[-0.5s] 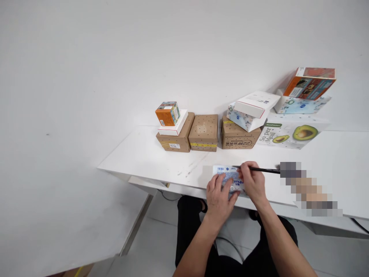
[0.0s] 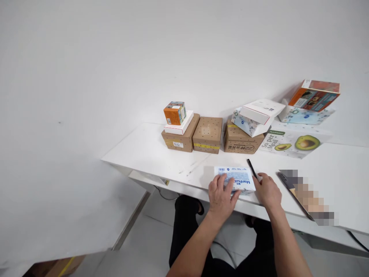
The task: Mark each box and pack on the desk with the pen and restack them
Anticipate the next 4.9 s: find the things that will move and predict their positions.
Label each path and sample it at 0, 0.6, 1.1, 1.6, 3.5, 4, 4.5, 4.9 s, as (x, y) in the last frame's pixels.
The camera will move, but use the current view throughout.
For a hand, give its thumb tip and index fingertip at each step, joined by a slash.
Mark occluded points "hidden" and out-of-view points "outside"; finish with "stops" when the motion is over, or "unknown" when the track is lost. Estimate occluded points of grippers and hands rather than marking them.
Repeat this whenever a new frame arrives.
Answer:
smartphone: (304, 195) (302, 193) (303, 208) (231, 204) (232, 199) (295, 184) (296, 190) (297, 194)
blue and white tissue pack: (235, 179) (234, 180) (234, 180) (243, 180) hidden (234, 180) (221, 164) (208, 121)
left hand: (238, 191)/(233, 179) (238, 192)/(233, 179) (237, 193)/(233, 179) (243, 199)/(245, 185) unknown
right hand: (254, 176)/(258, 175) (283, 184)/(295, 180) (322, 200)/(291, 184) (236, 190)/(217, 183) (238, 188)/(220, 181) (289, 189)/(290, 179) unknown

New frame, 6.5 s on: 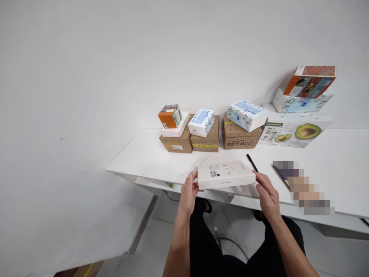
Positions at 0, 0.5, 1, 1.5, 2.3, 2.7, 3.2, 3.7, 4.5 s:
black pen: (254, 165) (254, 165) (254, 165) (254, 165) (255, 167) (269, 159) (254, 168) (251, 168) (260, 166)
left hand: (190, 174)/(201, 170) (197, 177)/(200, 172) (203, 176)/(201, 170) (194, 175)/(197, 169) (206, 171)/(203, 167) (208, 173)/(208, 166) (218, 176)/(214, 168) stops
right hand: (257, 184)/(252, 173) (243, 177)/(245, 164) (246, 178)/(246, 166) (243, 183)/(243, 170) (255, 170)/(260, 170) (263, 168)/(266, 170) (239, 167)/(240, 168) (237, 168)/(238, 171) (245, 164)/(245, 167)

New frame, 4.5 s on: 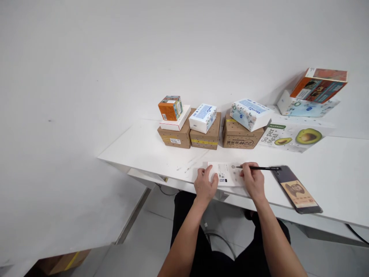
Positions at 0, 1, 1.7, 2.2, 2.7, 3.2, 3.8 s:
black pen: (259, 168) (247, 160) stops
smartphone: (296, 189) (291, 183) (271, 212) (237, 203) (237, 197) (238, 196) (265, 196)
flat white power bank box: (228, 175) (232, 174) (232, 173) (227, 168) (227, 165) (228, 164) (230, 174)
right hand: (245, 164)/(244, 168) (278, 180)/(289, 176) (284, 201)/(259, 187) (243, 192)/(226, 184) (243, 188)/(227, 181) (244, 188)/(229, 180) (277, 187)/(257, 179)

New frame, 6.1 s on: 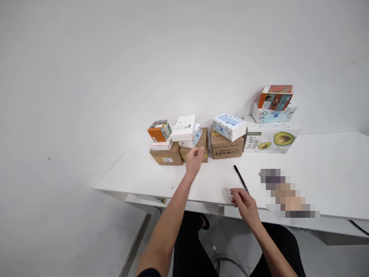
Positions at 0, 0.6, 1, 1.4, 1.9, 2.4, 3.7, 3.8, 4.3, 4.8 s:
blue and white tissue pack: (229, 126) (229, 123) (222, 136) (212, 183) (212, 186) (211, 183) (211, 179) (211, 179) (212, 174) (209, 173)
left hand: (202, 146)/(202, 153) (233, 137)/(241, 127) (219, 153)/(221, 141) (202, 205)/(211, 199) (218, 211)/(197, 191) (198, 188)/(192, 177) (193, 180)/(197, 179) (191, 179)/(196, 179) (195, 185)/(195, 176) (201, 185)/(199, 174)
right hand: (234, 192)/(230, 193) (234, 192)/(230, 193) (233, 192)/(230, 193) (235, 191)/(232, 192) (233, 184)/(232, 180) (237, 182)/(230, 180) (233, 187)/(230, 181) (234, 187)/(230, 181) (231, 188)/(230, 177) (221, 189)/(218, 185)

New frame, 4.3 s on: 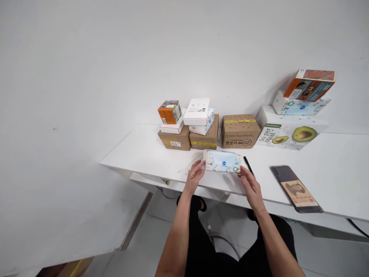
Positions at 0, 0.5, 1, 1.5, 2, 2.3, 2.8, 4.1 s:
black pen: (250, 167) (250, 167) (250, 167) (250, 167) (250, 167) (250, 167) (248, 166) (239, 146)
blue and white tissue pack: (223, 162) (220, 161) (221, 160) (226, 166) (224, 164) (226, 166) (227, 172) (224, 171)
left hand: (204, 171)/(204, 163) (213, 172)/(212, 161) (212, 168)/(212, 158) (216, 172)/(214, 165) (211, 169)/(213, 159) (224, 187)/(219, 163) (226, 184)/(214, 160) (225, 174)/(225, 164)
right hand: (242, 177)/(240, 167) (231, 178)/(227, 174) (229, 180)/(230, 168) (235, 180)/(235, 167) (238, 177)/(234, 166) (245, 177)/(238, 168) (251, 171)/(257, 169) (226, 146)/(225, 151)

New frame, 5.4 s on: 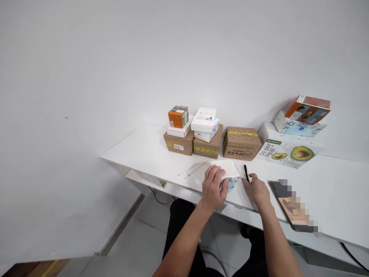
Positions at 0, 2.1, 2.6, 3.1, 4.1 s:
black pen: (247, 175) hidden hidden hidden (250, 182)
smartphone: (293, 205) (238, 198) (237, 197) (242, 196) hidden
right hand: (244, 178)/(248, 177) (247, 183)/(233, 180) (245, 182)/(227, 178) (252, 183)/(231, 176) unknown

